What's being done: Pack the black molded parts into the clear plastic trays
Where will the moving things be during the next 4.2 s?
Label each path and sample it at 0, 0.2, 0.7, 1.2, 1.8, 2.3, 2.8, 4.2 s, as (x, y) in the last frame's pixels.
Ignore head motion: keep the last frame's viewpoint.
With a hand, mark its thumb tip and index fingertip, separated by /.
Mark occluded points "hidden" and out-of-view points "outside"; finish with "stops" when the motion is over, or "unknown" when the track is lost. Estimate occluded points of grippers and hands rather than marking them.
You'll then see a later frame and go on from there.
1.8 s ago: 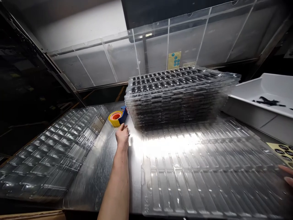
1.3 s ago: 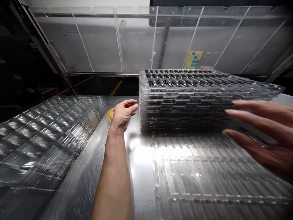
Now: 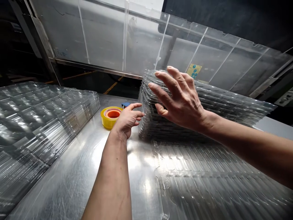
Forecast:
left hand: (144, 114)/(143, 105) (144, 114)/(143, 104) (146, 115)/(149, 104) (151, 107)/(147, 106) (154, 106)/(147, 105) (154, 103)/(149, 105) (150, 108)/(147, 109) (151, 110)/(145, 105)
right hand: (159, 101)/(145, 84) (161, 99)/(148, 79) (156, 107)/(144, 90) (154, 108)/(150, 84) (158, 100)/(155, 69) (160, 99)/(158, 65) (161, 100)/(157, 68) (160, 100)/(154, 70)

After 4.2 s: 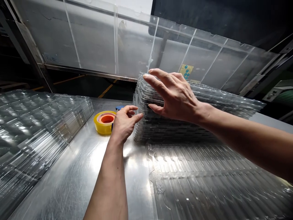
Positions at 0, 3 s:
left hand: (144, 114)/(138, 109) (124, 113)/(127, 114)
right hand: (151, 104)/(142, 76) (227, 126)/(227, 118)

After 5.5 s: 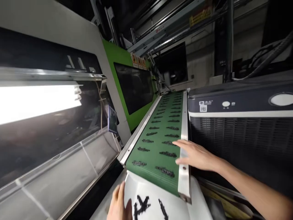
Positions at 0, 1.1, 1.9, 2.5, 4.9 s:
bunch of black molded parts: (141, 164) (150, 150) (137, 202) (131, 211) hidden
handful of black molded parts: (168, 154) (168, 144) (162, 174) (165, 195) hidden
right hand: (176, 162)/(172, 143) (168, 140)/(166, 142) (168, 174)/(163, 173) (170, 202)/(160, 198) outside

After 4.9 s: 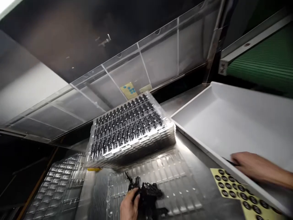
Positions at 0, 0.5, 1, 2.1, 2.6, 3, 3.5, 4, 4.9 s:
black molded part: hidden (112, 192) (112, 182) (116, 180) (114, 182) (113, 184) (114, 186) (118, 181) (118, 181)
black molded part: (231, 162) hidden hidden (118, 183) (119, 183) (119, 182) (118, 183) (121, 182) (121, 182)
left hand: (136, 195)/(138, 189) (109, 194)/(114, 188) (112, 186)/(118, 175) (113, 178)/(116, 178) (112, 174)/(116, 177) (110, 178)/(113, 176) (111, 182)/(115, 178) (112, 189)/(115, 181) (118, 192)/(120, 195)

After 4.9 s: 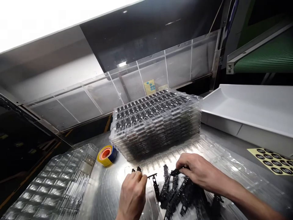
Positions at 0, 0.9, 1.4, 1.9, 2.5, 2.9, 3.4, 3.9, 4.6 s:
black molded part: (150, 176) (146, 167) (147, 168) (147, 168) hidden hidden hidden hidden hidden
black molded part: (178, 172) (162, 165) (156, 158) (154, 168) (157, 171) (157, 171) hidden hidden hidden
black molded part: hidden hidden (152, 176) (148, 189) (154, 163) (162, 167) (161, 168) (159, 163) hidden
black molded part: hidden hidden hidden hidden hidden (191, 177) (186, 157) (167, 163) hidden
left hand: (141, 177)/(144, 183) (146, 174)/(146, 175) (152, 177)/(153, 184) (149, 178)/(148, 184) (149, 166)/(155, 162) (159, 163)/(163, 162) (157, 167)/(160, 157) (160, 171)/(164, 168) (167, 164)/(169, 163)
right hand: (179, 165)/(177, 170) (167, 163)/(163, 166) (160, 159)/(156, 157) (156, 170)/(150, 167) (176, 183)/(176, 181) (196, 181)/(190, 183) (190, 157)/(186, 157) (169, 164)/(169, 169) (188, 180)/(187, 183)

